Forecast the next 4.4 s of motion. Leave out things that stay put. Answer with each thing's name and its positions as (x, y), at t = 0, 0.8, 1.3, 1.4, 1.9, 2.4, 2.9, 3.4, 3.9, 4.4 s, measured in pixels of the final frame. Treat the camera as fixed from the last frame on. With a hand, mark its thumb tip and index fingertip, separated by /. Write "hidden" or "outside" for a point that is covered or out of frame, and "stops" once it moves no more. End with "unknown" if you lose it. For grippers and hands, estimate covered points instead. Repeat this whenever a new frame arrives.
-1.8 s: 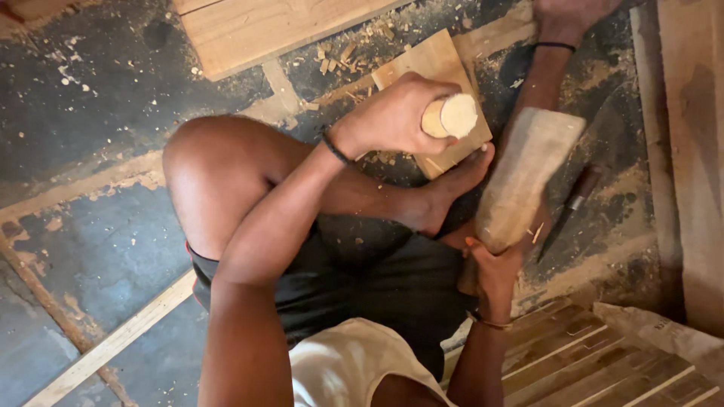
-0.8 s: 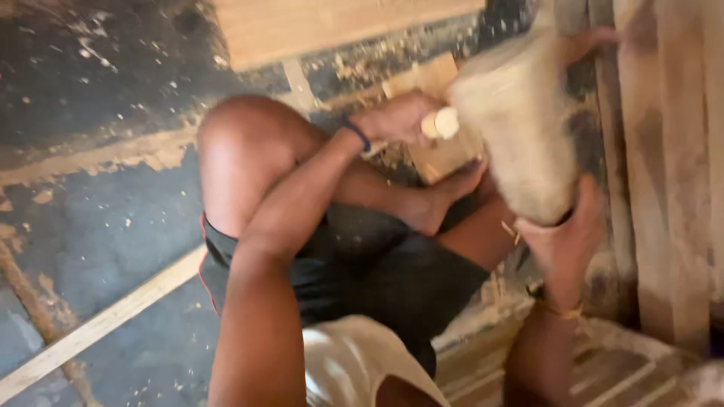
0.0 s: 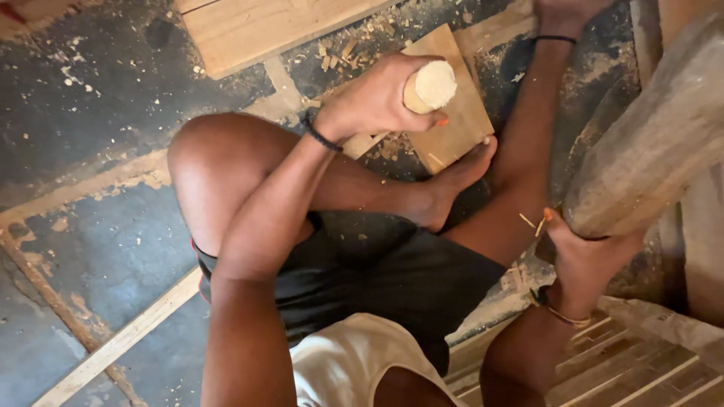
wooden-handled chisel: (428, 88) (422, 119) (432, 77) (441, 90) (440, 116) (432, 113) (413, 104) (403, 109) (391, 106) (276, 32)
wooden club mallet: (645, 153) (491, 115) (671, 164) (673, 198) (691, 258) (630, 137) (494, 112) (460, 105) (459, 116) (489, 117)
left hand: (443, 120)/(439, 86) (437, 136)/(451, 93) (445, 115)/(445, 83) (445, 123)/(449, 90) (443, 140)/(454, 106) (433, 139)/(452, 97) (423, 132)/(435, 103) (414, 134)/(426, 96) (414, 121)/(419, 86) (358, 48)/(320, 18)
right hand: (547, 213)/(629, 191) (504, 211)/(564, 165) (573, 197)/(683, 184) (588, 202)/(699, 200) (647, 223)/(699, 223) (533, 225)/(652, 189) (515, 209)/(585, 155) (492, 193)/(550, 145) (470, 197)/(532, 151) (462, 180)/(468, 170)

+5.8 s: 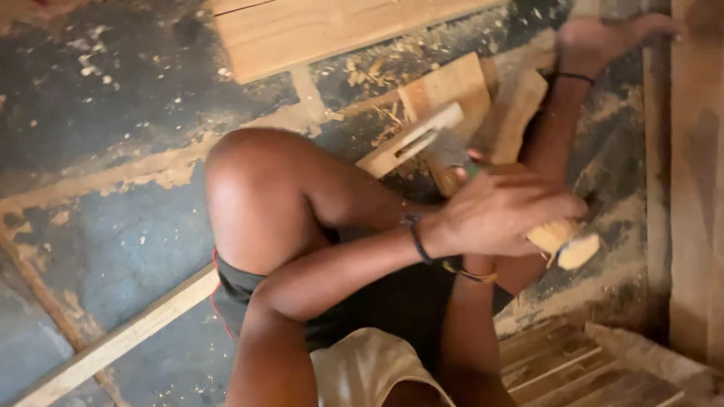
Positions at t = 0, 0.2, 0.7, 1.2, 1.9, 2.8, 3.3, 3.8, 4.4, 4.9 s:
wooden-handled chisel: (543, 232) (551, 228) (535, 216) (523, 183) (480, 213) (453, 148) (391, 106) (388, 82) (396, 102) (422, 107)
wooden club mallet: (509, 124) (509, 124) (509, 124) (509, 124) (509, 124) (509, 124) (509, 124) (491, 130) (509, 149) (499, 142)
left hand: (551, 231)/(578, 207) (545, 236)/(571, 202) (539, 217)/(559, 190) (539, 187)/(537, 165) (491, 213)/(494, 191) (495, 172)/(481, 155) (430, 112)/(412, 99) (427, 93)/(416, 71) (447, 123)/(426, 106) (461, 127)/(442, 116)
right hand: (465, 189)/(492, 154) (509, 189)/(512, 165) (478, 134)/(495, 100) (523, 169)/(486, 149) (470, 186)/(470, 146) (484, 156)/(502, 125) (463, 161)/(480, 162) (449, 169)/(495, 154) (503, 178)/(485, 175) (474, 179)/(478, 170)

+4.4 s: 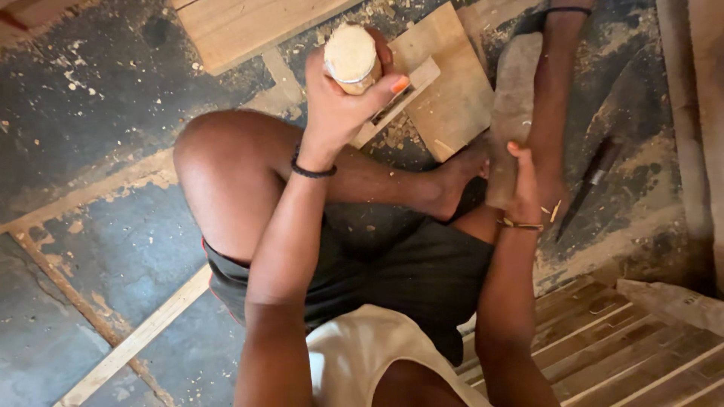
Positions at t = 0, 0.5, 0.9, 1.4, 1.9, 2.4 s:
wooden-handled chisel: (353, 66) (385, 70) (387, 74) (402, 76) (420, 64) (419, 65)
wooden club mallet: (511, 113) (497, 106) (489, 103) stops
left hand: (408, 81)/(386, 66) (427, 85)/(407, 76) (430, 87)/(408, 76) (441, 94)/(415, 76) (458, 82)/(433, 53) (452, 83)/(430, 54)
right hand: (511, 146)/(494, 146) (478, 150)/(484, 141) (468, 147)/(477, 136) stops

